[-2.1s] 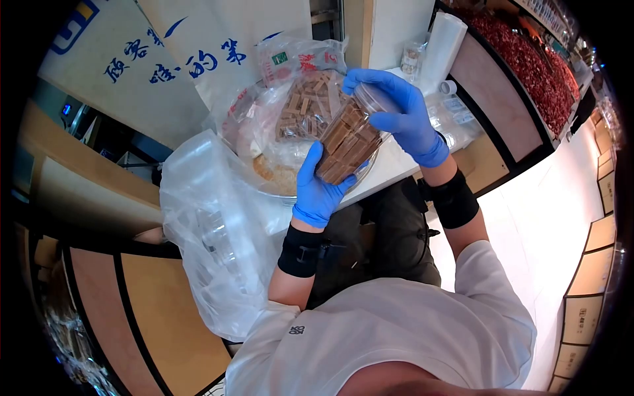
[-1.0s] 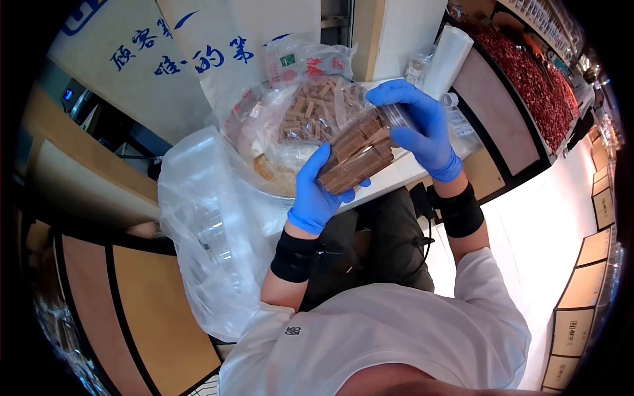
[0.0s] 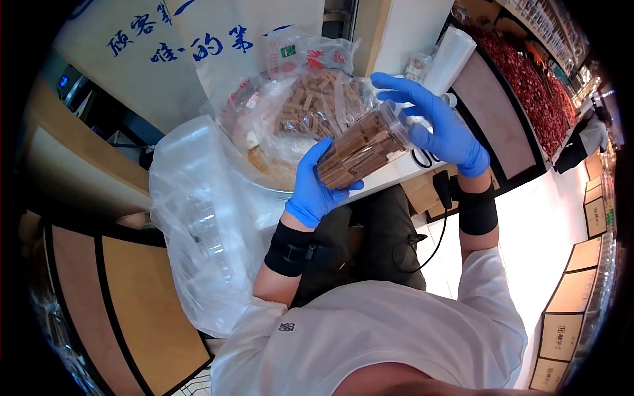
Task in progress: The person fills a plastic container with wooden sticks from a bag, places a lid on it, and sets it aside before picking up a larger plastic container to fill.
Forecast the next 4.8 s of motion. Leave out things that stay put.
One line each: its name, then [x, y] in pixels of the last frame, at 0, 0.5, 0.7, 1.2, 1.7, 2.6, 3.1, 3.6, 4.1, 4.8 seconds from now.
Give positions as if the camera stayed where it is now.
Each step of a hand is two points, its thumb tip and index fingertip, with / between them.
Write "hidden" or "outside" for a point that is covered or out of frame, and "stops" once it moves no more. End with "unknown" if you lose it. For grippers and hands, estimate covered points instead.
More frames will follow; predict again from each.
clear plastic jar full of brown sticks: [363, 148] [369, 157] [367, 154] [360, 151] [362, 147] [368, 149] [367, 147] [368, 145] [379, 141] [415, 80]
clear round plastic lid: [398, 125] [418, 129] [415, 126] [396, 124] [404, 129] [411, 132] [391, 112] [398, 114] [410, 110] [426, 62]
left hand: [323, 137]/[350, 135] [332, 145]/[363, 144] [331, 144]/[361, 142] [322, 141]/[348, 139] [325, 141]/[330, 138] [326, 144]/[335, 137] [329, 142]/[363, 142] [331, 139]/[357, 141] [379, 170]/[344, 133] [350, 151]/[326, 122]
right hand: [398, 136]/[380, 81] [418, 157]/[395, 125] [414, 160]/[390, 115] [388, 146]/[372, 106] [395, 107]/[379, 104] [423, 109]/[386, 88] [410, 119]/[383, 84] [400, 122]/[382, 86] [440, 90]/[395, 81] [412, 65]/[429, 49]

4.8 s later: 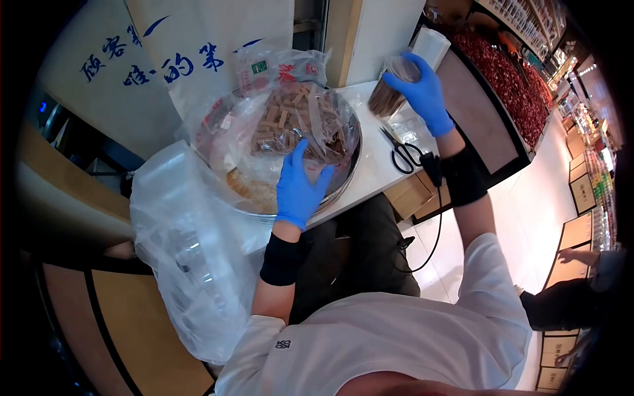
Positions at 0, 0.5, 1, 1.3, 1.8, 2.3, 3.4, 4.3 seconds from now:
clear plastic jar full of brown sticks: [391, 88] [365, 85] [358, 87] [355, 92] stops
clear round plastic lid: [402, 68] [368, 69] [359, 76] stops
left hand: [330, 168]/[303, 139] [327, 174]/[311, 157] [327, 175]/[313, 159] [329, 176]/[315, 161] [327, 177]/[315, 165] [312, 172]/[307, 179] [246, 356]/[246, 341] [227, 271]/[194, 250]
right hand: [388, 73]/[404, 54] [354, 69]/[373, 58] [348, 79]/[363, 66] [374, 43]/[371, 41] [343, 76]/[347, 71] [338, 130]/[342, 131] [308, 121]/[310, 104] [312, 124]/[318, 111]

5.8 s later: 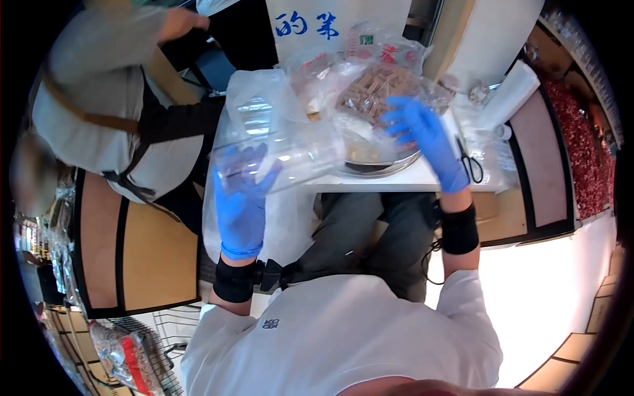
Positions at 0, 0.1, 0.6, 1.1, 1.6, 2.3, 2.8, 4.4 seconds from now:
clear plastic jar: [277, 161] [312, 165] [339, 164] [372, 180] [379, 159] [356, 107] [333, 94] [364, 98]
clear round plastic lid: [335, 147] [369, 158] [387, 160] [402, 158] [415, 156] [427, 173] [431, 161] [431, 161]
left hand: [242, 195]/[232, 142] [278, 199]/[270, 144] [314, 182]/[283, 139] [327, 147]/[354, 165] [342, 138]/[364, 157] [326, 108]/[356, 115] [317, 112]/[354, 111] [320, 110]/[346, 106]
right hand: [405, 108]/[390, 101] [385, 125]/[362, 114] [383, 128]/[365, 135] [400, 206]/[395, 173] [414, 176]/[408, 140] [421, 169]/[433, 161] [601, 198]/[592, 182] unknown

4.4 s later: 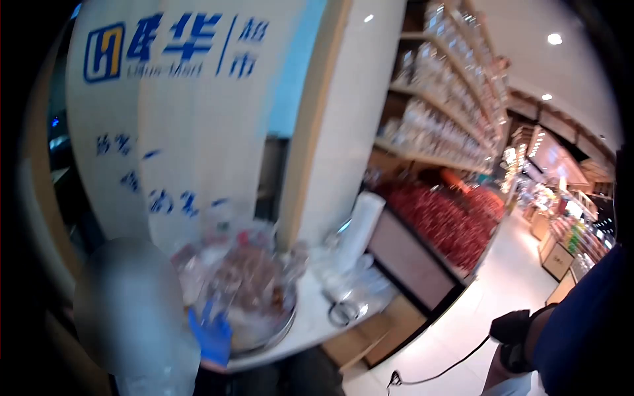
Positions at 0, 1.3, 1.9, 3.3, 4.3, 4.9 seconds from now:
clear plastic jar: [222, 290] [218, 296] [222, 294] [233, 303] [239, 314] [240, 318]
bunch of brown sticks: hidden hidden [273, 285] [280, 287] [257, 315] [238, 323]
left hand: [188, 307]/[208, 300] [190, 301]/[193, 291] [187, 297]/[200, 292] [196, 298]/[210, 294] [205, 302]/[215, 296] [208, 305]/[216, 294]

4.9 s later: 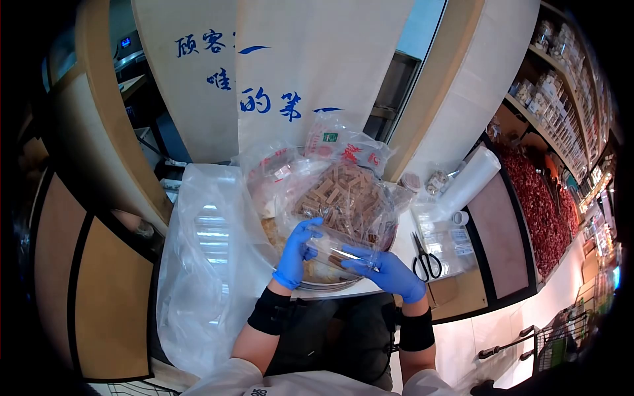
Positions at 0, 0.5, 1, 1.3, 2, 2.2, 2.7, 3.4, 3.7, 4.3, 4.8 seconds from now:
bunch of brown sticks: [342, 259] [339, 256] [323, 250] [322, 255] [325, 257] [324, 253] [330, 260] [328, 257] stops
left hand: [308, 230]/[319, 218] [299, 231]/[312, 214] [301, 228]/[311, 216] [305, 231]/[314, 216] [311, 241]/[316, 219] [312, 242]/[314, 218] [314, 246]/[316, 220] [303, 233]/[311, 215] stops
right hand: [354, 268]/[342, 257] [364, 265]/[364, 247] [362, 259]/[358, 245] [359, 275]/[346, 262] [363, 274]/[349, 266] [359, 272]/[345, 262] [356, 282]/[341, 273] [368, 280]/[352, 267] [381, 289]/[358, 268] [375, 296]/[356, 264] [384, 287]/[369, 255]

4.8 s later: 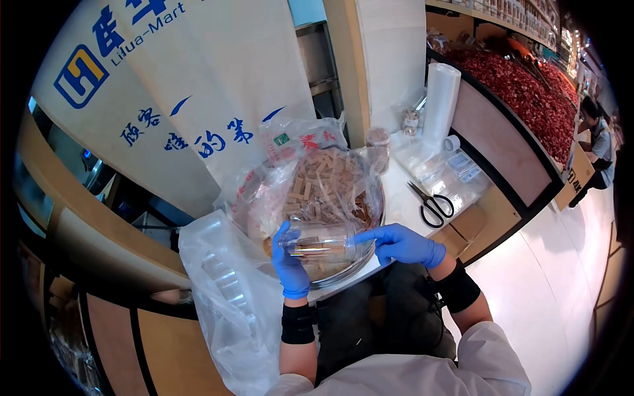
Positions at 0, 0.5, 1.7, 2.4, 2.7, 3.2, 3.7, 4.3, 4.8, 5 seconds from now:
clear plastic jar: [321, 243] [332, 246] [306, 248] [311, 245] [315, 246] [322, 243] [327, 241] [332, 244] [322, 238] [316, 238]
bunch of brown sticks: [315, 250] [317, 252] [295, 251] [296, 250] [300, 249] [303, 246] [307, 249] [314, 248] [301, 242] [297, 242]
left hand: [279, 241]/[286, 222] [297, 243]/[294, 220] [261, 241]/[269, 221] [267, 242]/[275, 222] [273, 240]/[284, 220] [276, 231]/[292, 224] [284, 228]/[305, 231] [291, 231]/[308, 229] [276, 233]/[289, 221] [273, 234]/[288, 221]
right hand: [382, 258]/[352, 234] [373, 266]/[339, 254] [345, 281]/[317, 251] [345, 288]/[324, 259] [339, 284]/[316, 255] [343, 278]/[320, 246] [347, 278]/[323, 241] [352, 274]/[331, 242] [378, 256]/[352, 229] [375, 237]/[338, 229]

